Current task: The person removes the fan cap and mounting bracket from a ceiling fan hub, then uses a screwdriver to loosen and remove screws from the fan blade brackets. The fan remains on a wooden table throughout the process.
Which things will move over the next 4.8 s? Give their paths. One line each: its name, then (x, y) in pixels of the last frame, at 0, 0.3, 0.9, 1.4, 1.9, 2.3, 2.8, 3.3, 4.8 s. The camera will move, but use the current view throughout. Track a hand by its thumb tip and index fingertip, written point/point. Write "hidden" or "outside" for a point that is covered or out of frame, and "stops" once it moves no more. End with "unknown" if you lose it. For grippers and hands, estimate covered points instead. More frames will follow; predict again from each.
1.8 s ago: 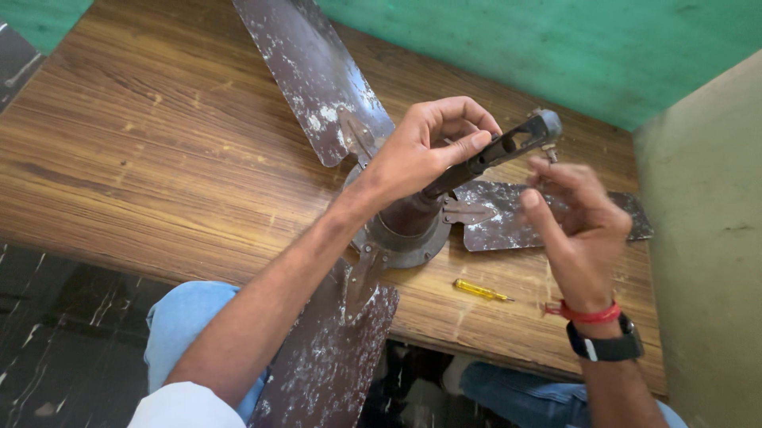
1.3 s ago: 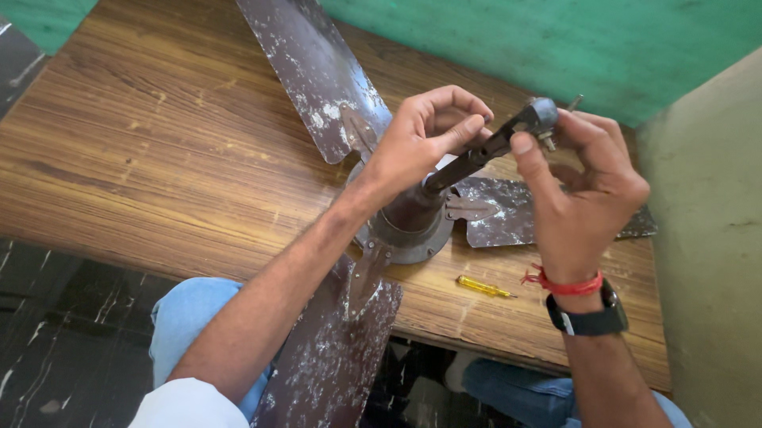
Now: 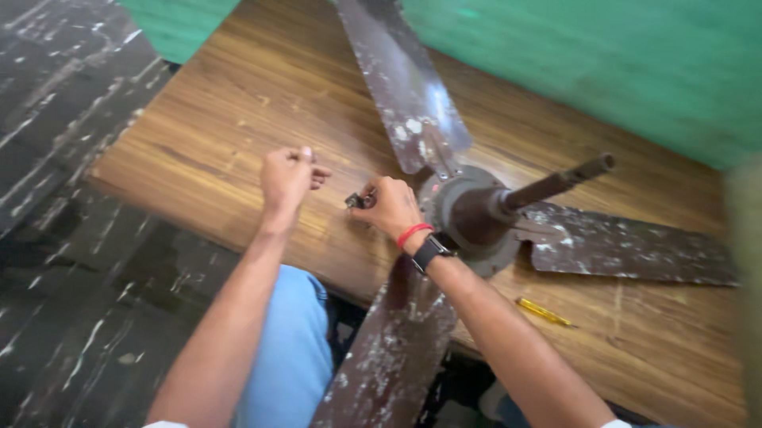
metal mounting bracket: (358, 201) (356, 194) (349, 202) (344, 197) (343, 199) (342, 200) (350, 198) stops
brown fan cap with pipe: (494, 212) (494, 212) (494, 212) (494, 212) (494, 212) (494, 212) (494, 212) (494, 212) (694, 149)
left hand: (307, 145)/(316, 160) (335, 164)/(334, 170) (327, 182)/(331, 181) (319, 187)/(319, 184) (332, 190)/(329, 195) (327, 191)/(325, 190) (323, 187)/(320, 189) (346, 153)/(344, 152) (692, 129)/(692, 98)
right hand: (350, 210)/(365, 195) (351, 207)/(366, 192) (361, 205)/(360, 194) (360, 197)/(362, 184) (360, 212)/(367, 211) (364, 207)/(367, 200) (371, 200)/(371, 193) (432, 277)/(423, 270) (534, 305)/(536, 297)

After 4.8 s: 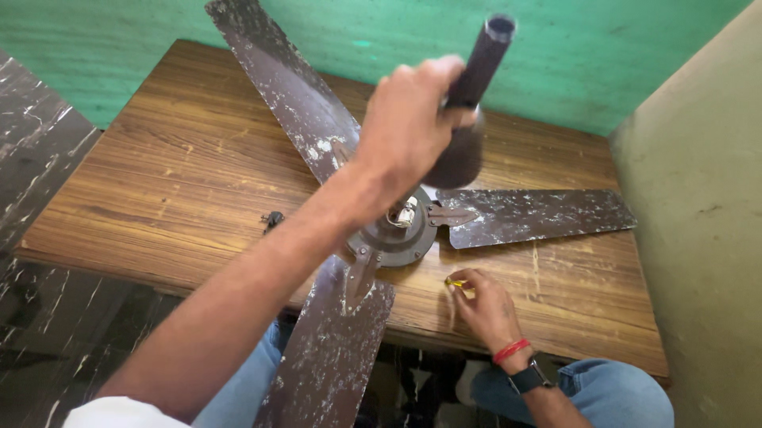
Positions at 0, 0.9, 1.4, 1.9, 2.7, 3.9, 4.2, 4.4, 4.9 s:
yellow screwdriver: (457, 283) (459, 293) (460, 291) (463, 285) (469, 231) (445, 197) stops
brown fan cap with pipe: (462, 126) (230, 189) (210, 213) stops
left hand: (473, 111)/(462, 88) (230, 171)/(214, 163) (209, 201)/(195, 193) (199, 208)/(165, 199) (393, 205)/(360, 173) (415, 248)/(401, 196) stops
right hand: (451, 287)/(453, 280) (465, 298)/(456, 286) (464, 298)/(458, 285) (469, 292)/(463, 279) (475, 229)/(477, 221) (450, 195)/(454, 175) (449, 196)/(452, 176) (449, 196)/(450, 178) (445, 197)/(446, 178)

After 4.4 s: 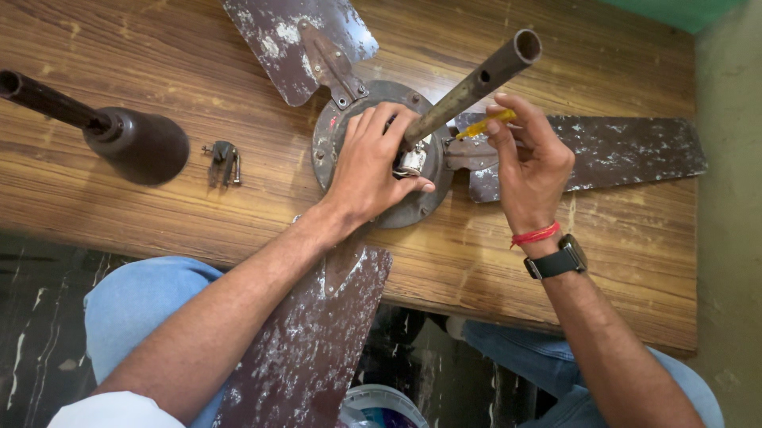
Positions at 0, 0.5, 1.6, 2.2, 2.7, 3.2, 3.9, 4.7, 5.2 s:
yellow screwdriver: (482, 126) (478, 128) (472, 131) stops
right hand: (490, 122)/(498, 93) (485, 124)/(492, 94) (491, 121)/(488, 101) (483, 122)/(483, 102) (479, 124)/(484, 105) (483, 122)/(485, 109) (469, 127)/(472, 104) (479, 124)/(490, 104) (483, 120)/(492, 103)

